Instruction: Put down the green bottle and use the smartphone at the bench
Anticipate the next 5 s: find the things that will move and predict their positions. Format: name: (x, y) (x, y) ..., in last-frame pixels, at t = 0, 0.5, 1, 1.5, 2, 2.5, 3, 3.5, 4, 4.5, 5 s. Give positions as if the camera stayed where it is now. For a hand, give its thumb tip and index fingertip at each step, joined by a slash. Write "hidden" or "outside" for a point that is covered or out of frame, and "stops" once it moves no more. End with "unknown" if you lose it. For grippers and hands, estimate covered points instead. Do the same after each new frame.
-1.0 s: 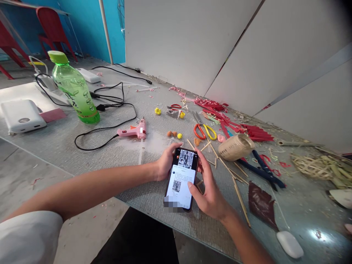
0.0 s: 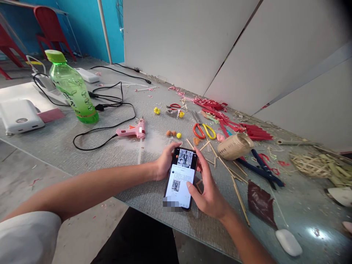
black smartphone: (181, 179) (181, 179) (181, 178) (181, 179) (181, 179) (181, 179) (181, 179) (181, 179) (181, 178) (181, 182) (180, 189)
left hand: (181, 142)/(193, 157) (181, 142)/(193, 157) (181, 142)/(192, 157) (181, 142)/(194, 157) (181, 142)/(196, 157) (182, 142)/(195, 157) (181, 142)/(194, 157) (181, 142)/(194, 157) (181, 142)/(193, 156) (184, 148)/(197, 158) (185, 153)/(194, 158)
right hand: (188, 181)/(198, 152) (188, 181)/(198, 152) (189, 179)/(199, 151) (197, 177)/(200, 150) (198, 176)/(199, 150) (201, 173)/(200, 150) (200, 170)/(200, 150) (200, 170)/(199, 150) (201, 170)/(199, 150) (206, 166)/(200, 151) (203, 167)/(196, 154)

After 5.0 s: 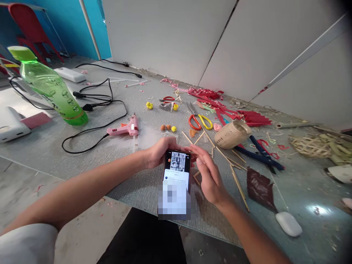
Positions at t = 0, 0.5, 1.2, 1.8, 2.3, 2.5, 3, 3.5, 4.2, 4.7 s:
left hand: (179, 146)/(190, 151) (180, 139)/(193, 148) (182, 141)/(191, 151) stops
right hand: (198, 158)/(190, 146) (193, 160)/(185, 150) (185, 166)/(165, 168) (185, 167)/(165, 168) (185, 167)/(165, 170) (185, 167)/(165, 170) stops

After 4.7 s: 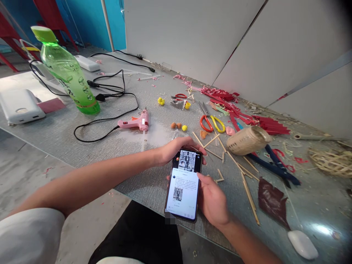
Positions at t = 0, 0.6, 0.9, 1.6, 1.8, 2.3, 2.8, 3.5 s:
black smartphone: (184, 184) (184, 184) (184, 184) (184, 185) (184, 185) (175, 187) (165, 195) (164, 200)
left hand: (198, 144)/(205, 155) (199, 144)/(206, 156) (199, 144)/(206, 156) (199, 145)/(205, 155) (198, 144)/(204, 155) (203, 155)/(198, 169) (193, 167)/(187, 173) (191, 165)/(188, 168)
right hand: (197, 170)/(177, 170) (195, 171)/(176, 171) (195, 171)/(176, 171) (194, 171)/(176, 170) (194, 172)/(176, 171) (217, 161)/(199, 186) (193, 178)/(204, 197) (166, 253)/(183, 223)

